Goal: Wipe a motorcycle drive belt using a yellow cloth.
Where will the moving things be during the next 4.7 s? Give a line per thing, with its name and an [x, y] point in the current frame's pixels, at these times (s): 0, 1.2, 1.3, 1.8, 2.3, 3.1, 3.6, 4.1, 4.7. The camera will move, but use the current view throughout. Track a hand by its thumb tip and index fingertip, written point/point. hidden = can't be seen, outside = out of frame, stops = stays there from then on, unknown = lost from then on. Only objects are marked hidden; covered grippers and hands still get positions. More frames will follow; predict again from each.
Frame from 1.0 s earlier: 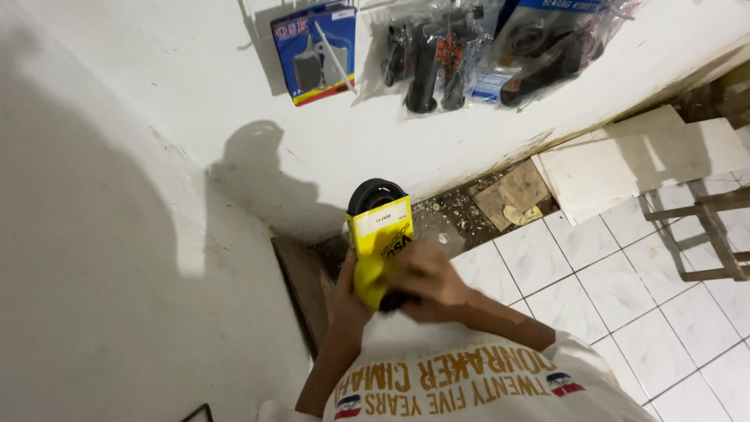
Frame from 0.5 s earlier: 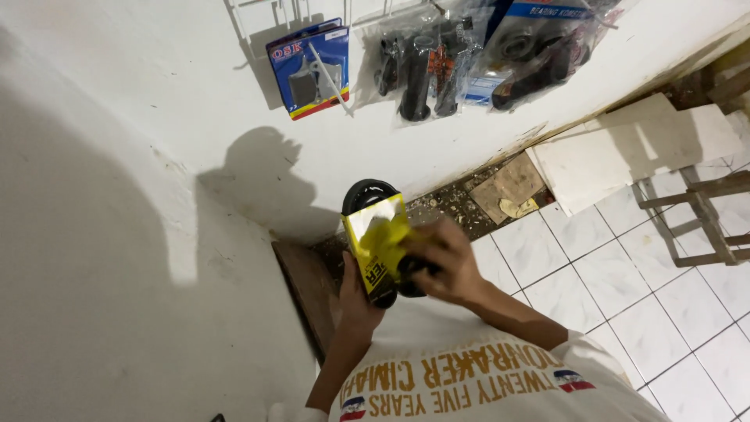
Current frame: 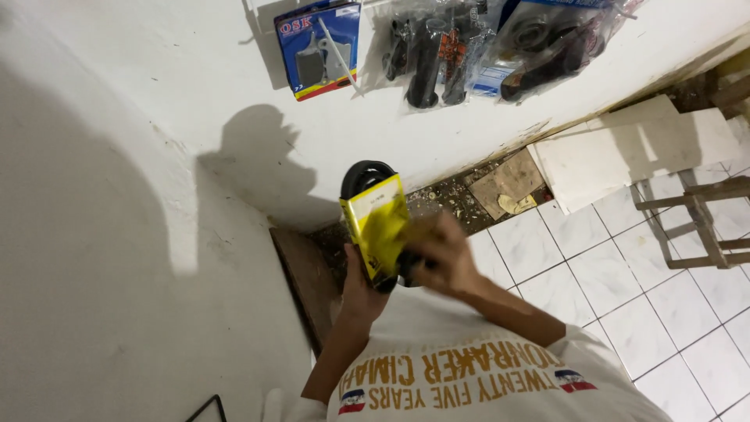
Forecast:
black drive belt in yellow cardboard sleeve: [376, 225] [355, 232] [352, 231] [353, 232] [359, 228] [360, 223] [372, 227] [398, 233] [397, 231]
yellow cloth with black trim: [401, 244] [425, 246] [420, 253] [420, 260] [434, 252] [412, 281] [421, 294] [437, 236] [430, 249]
left hand: [347, 247]/[379, 230] [329, 266]/[370, 226] [331, 269]/[370, 228] [336, 279]/[366, 222] [337, 269]/[369, 212] [336, 264]/[379, 213] [347, 268]/[387, 225] [392, 248]/[375, 210] [391, 249]/[372, 212]
right hand: [406, 262]/[401, 241] [426, 259]/[428, 237] [427, 263]/[423, 244] [430, 271]/[420, 253] [443, 268]/[440, 246] [418, 286]/[411, 275] [429, 302]/[421, 286] [448, 258]/[446, 229] [438, 274]/[432, 247]

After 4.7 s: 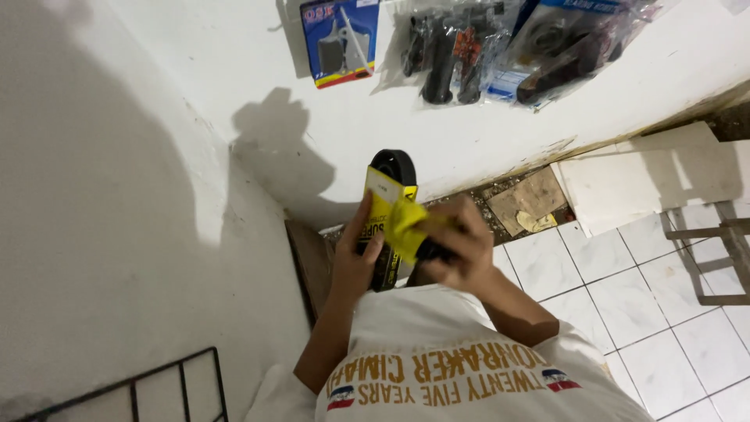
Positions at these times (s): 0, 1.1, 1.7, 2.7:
black drive belt in yellow cardboard sleeve: [388, 217] [400, 257] [376, 224] [390, 228]
yellow cloth with black trim: [412, 231] [432, 201] [395, 264] [430, 196]
left hand: [381, 234]/[365, 196] [394, 254]/[382, 220] [358, 222]/[362, 207] [373, 230]/[378, 212]
right hand: [418, 255]/[415, 229] [435, 195]/[419, 183] [390, 274]/[396, 260] [434, 212]/[434, 182]

